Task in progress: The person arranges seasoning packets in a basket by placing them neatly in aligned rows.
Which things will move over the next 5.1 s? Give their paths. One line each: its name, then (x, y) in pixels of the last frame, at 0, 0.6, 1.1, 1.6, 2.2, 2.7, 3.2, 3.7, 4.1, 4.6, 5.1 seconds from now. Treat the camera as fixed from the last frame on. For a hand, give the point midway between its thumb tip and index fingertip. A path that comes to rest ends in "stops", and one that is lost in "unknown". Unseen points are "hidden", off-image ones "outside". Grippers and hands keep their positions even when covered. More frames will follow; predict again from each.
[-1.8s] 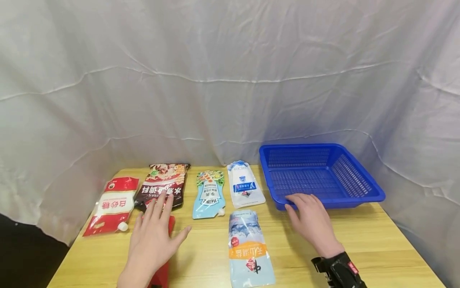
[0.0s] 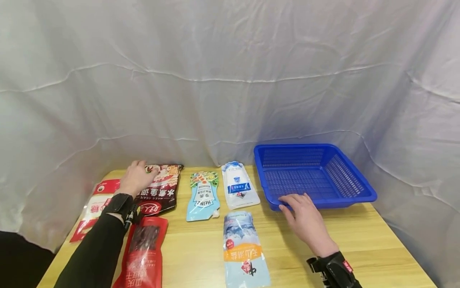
dark red fish seasoning packet: (157, 189) (157, 189) (157, 189) (159, 188) (164, 186) (164, 178) (172, 172) (196, 174) (215, 187) (222, 194) (220, 195)
left hand: (153, 165) (154, 177) (156, 178) (156, 177) (157, 169) (151, 155) (156, 149) (179, 152) (199, 161) (207, 168) (207, 168)

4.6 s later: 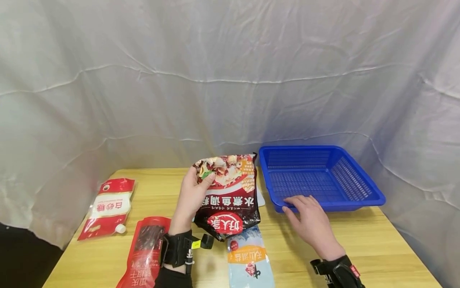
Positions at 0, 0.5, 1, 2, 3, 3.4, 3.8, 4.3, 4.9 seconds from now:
dark red fish seasoning packet: (227, 195) (226, 196) (228, 193) (236, 189) (238, 203) (237, 204) (233, 192) (232, 180) (234, 179)
left hand: (212, 169) (212, 169) (212, 168) (214, 171) (224, 184) (223, 182) (213, 173) (206, 167) (208, 167)
right hand: (285, 205) (276, 184) (254, 177) (254, 177) (250, 188) (249, 188) (255, 179) (260, 175) (258, 180)

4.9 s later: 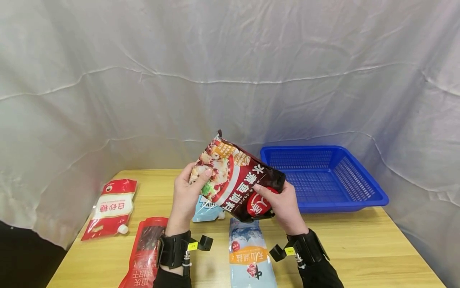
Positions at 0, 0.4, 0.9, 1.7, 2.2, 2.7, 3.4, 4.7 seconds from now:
dark red fish seasoning packet: (236, 179) (238, 180) (241, 186) (239, 199) (239, 198) (235, 185) (239, 173) (243, 179)
left hand: (210, 168) (212, 171) (216, 180) (222, 192) (222, 188) (216, 179) (216, 171) (212, 176)
right hand: (260, 180) (262, 180) (263, 183) (260, 191) (262, 189) (268, 180) (260, 179) (268, 180)

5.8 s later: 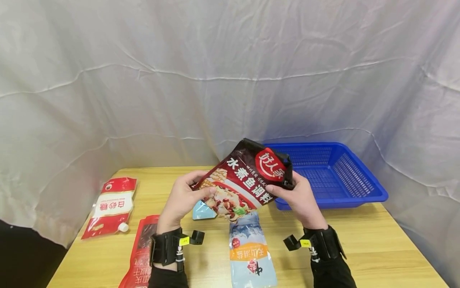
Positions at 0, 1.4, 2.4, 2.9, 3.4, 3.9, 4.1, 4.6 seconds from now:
dark red fish seasoning packet: (243, 180) (250, 166) (242, 180) (235, 185) (237, 190) (242, 189) (248, 182) (273, 156)
left hand: (217, 182) (221, 176) (226, 177) (224, 178) (226, 181) (228, 178) (224, 170) (217, 158)
right hand: (271, 179) (265, 175) (261, 183) (255, 188) (255, 188) (260, 186) (267, 179) (293, 153)

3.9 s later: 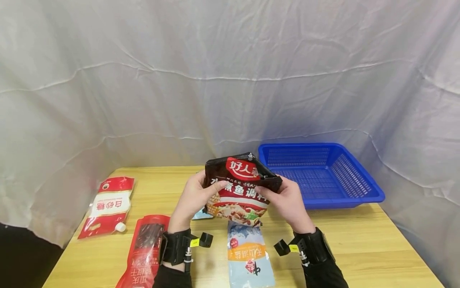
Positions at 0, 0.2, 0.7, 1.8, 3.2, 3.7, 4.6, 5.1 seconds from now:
dark red fish seasoning packet: (241, 190) (247, 183) (272, 156) (340, 152) (356, 165) stops
left hand: (227, 178) (223, 170) (216, 158) (267, 181) (270, 184) (270, 183) (249, 177) (222, 177)
right hand: (259, 186) (266, 179) (292, 153) (357, 145) (377, 165) (383, 162) (320, 169) (292, 195)

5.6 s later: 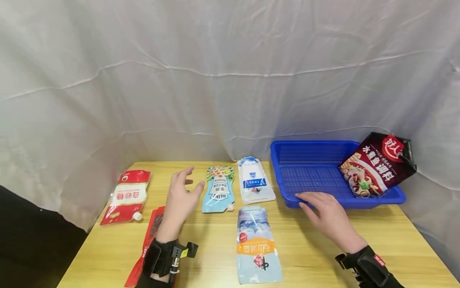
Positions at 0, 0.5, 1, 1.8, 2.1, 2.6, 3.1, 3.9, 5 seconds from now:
red dried chili packet: (155, 245) (155, 245) (155, 245) (160, 245) (160, 245) (164, 228) (177, 203) (213, 190) (233, 200)
left hand: (200, 175) (171, 188) (158, 207) (159, 226) (160, 225) (162, 207) (171, 186) (208, 175) (228, 183)
right hand: (300, 200) (300, 201) (300, 201) (300, 201) (300, 201) (300, 201) (300, 201) (291, 196) (242, 196)

